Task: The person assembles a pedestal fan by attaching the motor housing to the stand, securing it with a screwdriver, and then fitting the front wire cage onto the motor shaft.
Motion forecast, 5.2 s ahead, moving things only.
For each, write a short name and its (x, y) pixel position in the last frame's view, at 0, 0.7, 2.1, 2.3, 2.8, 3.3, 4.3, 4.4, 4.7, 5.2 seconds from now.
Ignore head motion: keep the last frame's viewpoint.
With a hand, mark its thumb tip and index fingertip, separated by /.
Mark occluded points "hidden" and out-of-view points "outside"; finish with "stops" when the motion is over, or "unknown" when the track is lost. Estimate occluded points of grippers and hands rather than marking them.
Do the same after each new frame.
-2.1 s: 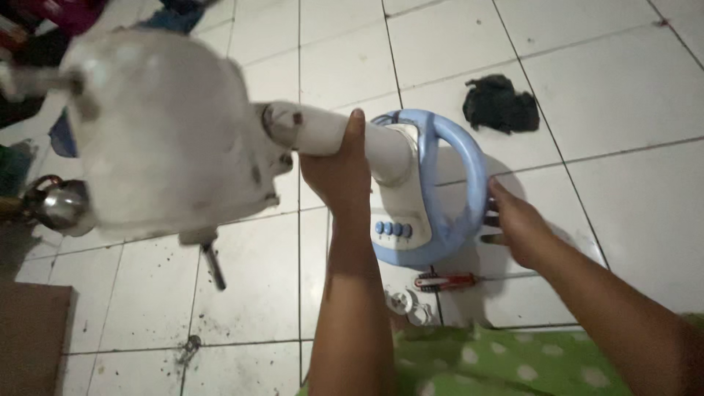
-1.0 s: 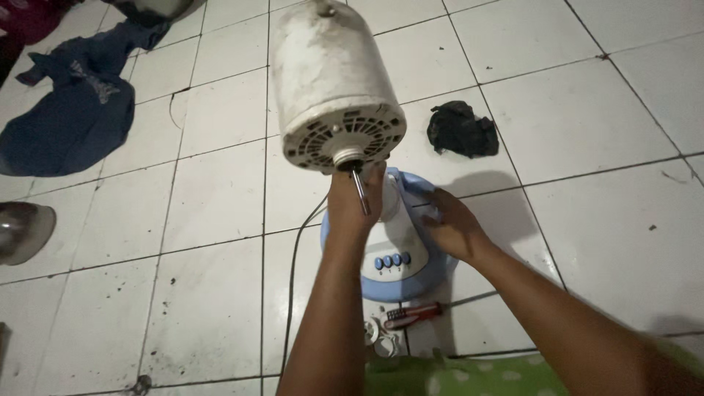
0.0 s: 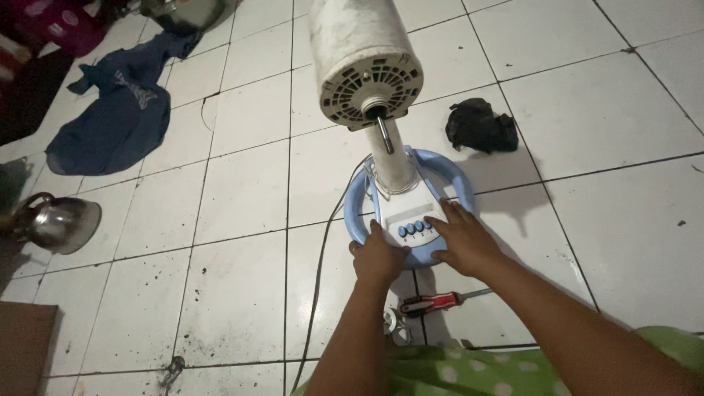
white and blue pedestal fan: (383, 132) (387, 133) (386, 113) stops
left hand: (409, 252)/(371, 222) (401, 186)/(382, 172) (365, 153)/(364, 142) (365, 153)/(364, 142) (364, 155)/(361, 144) (367, 156)/(363, 146) (370, 157)/(366, 146) (370, 156)/(365, 147) (370, 156)/(365, 146) (377, 157)/(369, 146)
right hand: (435, 258)/(427, 219) (426, 133)/(422, 138) (388, 120)/(393, 133) (391, 124)/(391, 138) (421, 115)/(417, 118) (400, 115)/(395, 144) (398, 119)/(394, 148) (398, 120)/(395, 149) (399, 122)/(394, 150) (407, 114)/(403, 139)

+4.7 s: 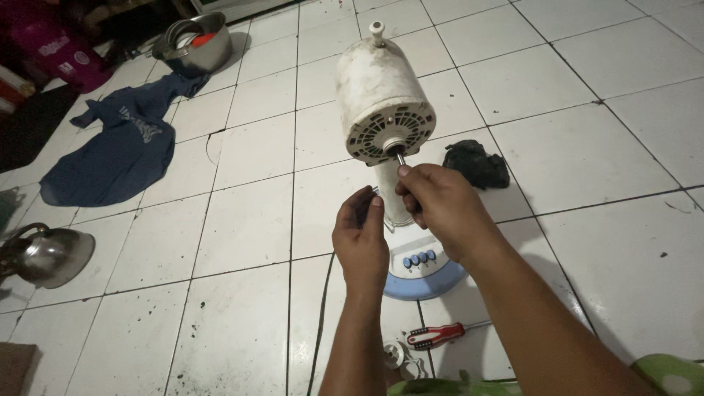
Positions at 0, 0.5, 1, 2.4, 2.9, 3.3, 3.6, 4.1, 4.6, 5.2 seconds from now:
white and blue pedestal fan: (389, 165) (389, 165) (424, 123) (397, 158) (397, 154) (386, 153) (386, 155) (382, 146) (366, 150) (359, 160)
screwdriver with red stars-and-stripes handle: (459, 329) (459, 329) (459, 329) (459, 329) (459, 329) (460, 333) (462, 348) (472, 227) (477, 162) (461, 165)
left hand: (377, 198)/(371, 189) (383, 199)/(375, 189) (388, 197)/(374, 186) (322, 193)/(334, 195) (316, 190)/(330, 194) (345, 187)/(303, 174) (304, 181)/(290, 164) (287, 179)/(281, 157) (331, 187)/(308, 162) (349, 180)/(345, 175)
right hand: (404, 169)/(400, 194) (412, 163)/(408, 184) (531, 100)/(516, 124) (422, 231)/(420, 225) (405, 219)/(401, 213) (419, 355)/(421, 347) (418, 352)/(420, 342) (464, 204)/(471, 191) (530, 151)/(520, 144) (509, 165)/(505, 150)

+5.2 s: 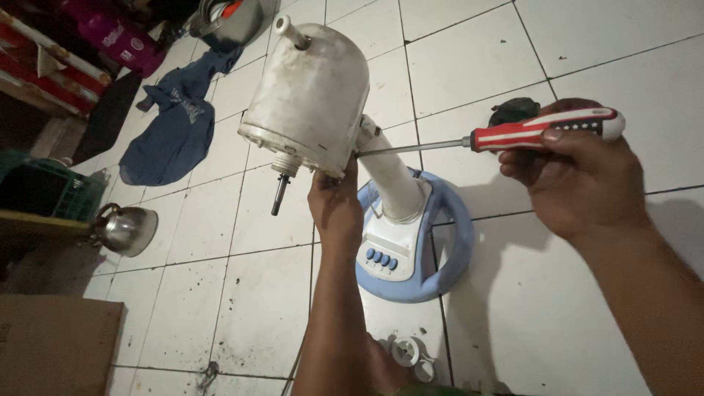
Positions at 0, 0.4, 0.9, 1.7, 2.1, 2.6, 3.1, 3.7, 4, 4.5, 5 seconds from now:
screwdriver with red stars-and-stripes handle: (484, 140) (482, 142) (487, 170) (480, 193) (481, 194) (479, 196) (479, 193) (483, 186) (484, 186) (481, 189) (477, 190)
left hand: (350, 163)/(348, 157) (355, 157)/(353, 152) (359, 159)/(357, 150) (358, 160)/(354, 150) (360, 160)/(354, 148) (359, 160)/(353, 146) (359, 160)/(355, 148) (359, 162)/(355, 154) stops
right hand: (546, 140)/(543, 117) (529, 156)/(568, 117) (547, 202)/(543, 163) (537, 206)/(524, 194) (537, 209)/(523, 198) (534, 203)/(513, 203) (527, 214)/(516, 195) (541, 193)/(534, 184) (535, 195)/(547, 178) (521, 222)/(540, 192) (515, 222)/(540, 192)

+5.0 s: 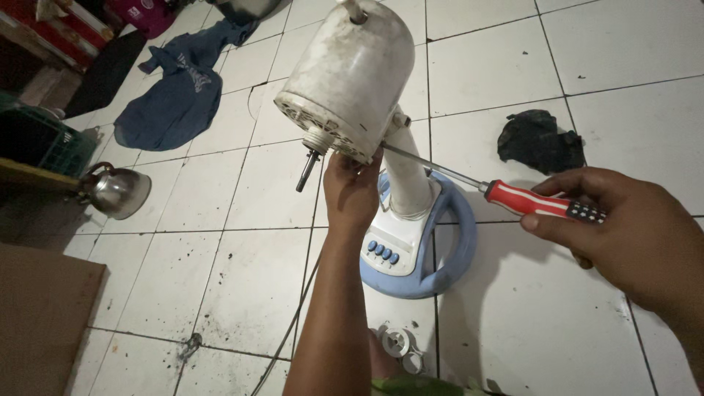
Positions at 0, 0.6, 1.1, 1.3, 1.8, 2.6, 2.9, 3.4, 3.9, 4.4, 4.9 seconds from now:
screwdriver with red stars-and-stripes handle: (496, 191) (500, 191) (504, 185) (499, 192) (505, 185) (500, 194) (506, 189) (514, 174) (495, 195) (491, 198) (495, 191)
right hand: (527, 229)/(554, 202) (543, 223)/(571, 195) (537, 227)/(534, 180) (523, 236)/(539, 198) (549, 225)/(510, 184) (516, 227)/(513, 184) (511, 201)/(515, 187) (564, 221)/(554, 172) (554, 231)/(503, 199) (523, 242)/(508, 202) (514, 227)/(524, 195)

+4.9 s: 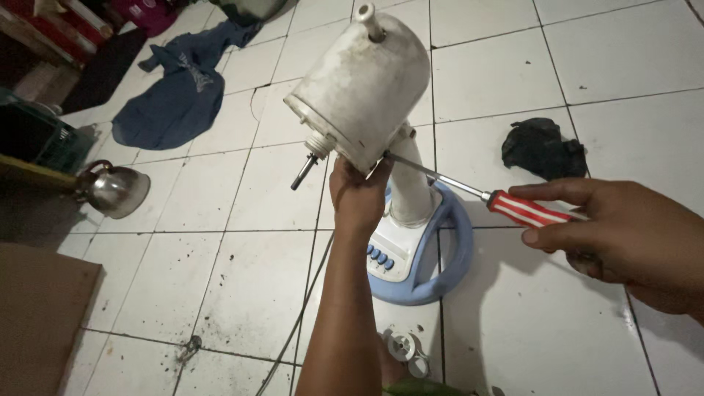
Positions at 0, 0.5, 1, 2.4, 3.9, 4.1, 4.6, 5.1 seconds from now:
white and blue pedestal fan: (399, 143) (398, 139) (391, 140) (394, 141) (391, 134) (388, 138) (377, 136) (389, 131)
screwdriver with red stars-and-stripes handle: (498, 201) (494, 204) (467, 226) (485, 205) (475, 209) (473, 208) (458, 213) (472, 207)
left hand: (389, 160)/(375, 146) (382, 153)/(376, 146) (374, 156)/(373, 146) (374, 157)/(372, 145) (370, 154)/(369, 144) (369, 155)/(365, 142) (371, 153)/(367, 136) (369, 152)/(365, 136)
right hand: (518, 238)/(527, 205) (560, 262)/(515, 220) (491, 283)/(485, 234) (526, 257)/(517, 218) (515, 267)/(530, 221) (515, 262)/(541, 237) (512, 267)/(527, 229) (491, 255)/(491, 212)

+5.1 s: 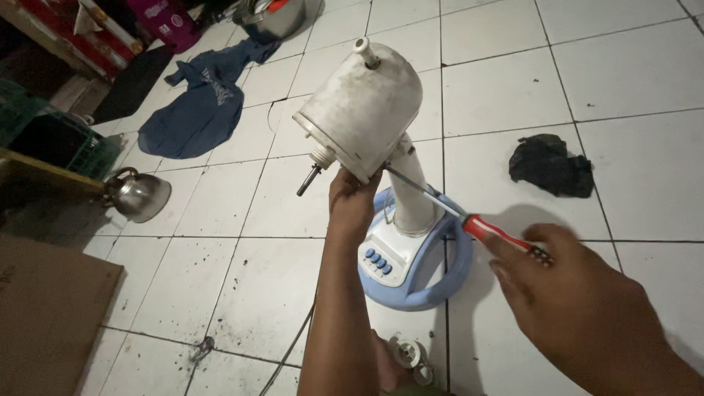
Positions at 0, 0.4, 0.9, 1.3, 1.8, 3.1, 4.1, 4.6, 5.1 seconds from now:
screwdriver with red stars-and-stripes handle: (473, 224) (464, 239) (461, 242) (469, 239) (470, 242) (488, 227) (475, 235) (470, 235) (473, 246)
right hand: (490, 270)/(491, 229) (502, 306)/(494, 249) (491, 293)/(500, 265) (497, 283)/(504, 270) (490, 296)/(510, 247) (503, 259)/(513, 233) (503, 272)/(523, 239) (530, 258)/(512, 258) (494, 280)/(513, 250)

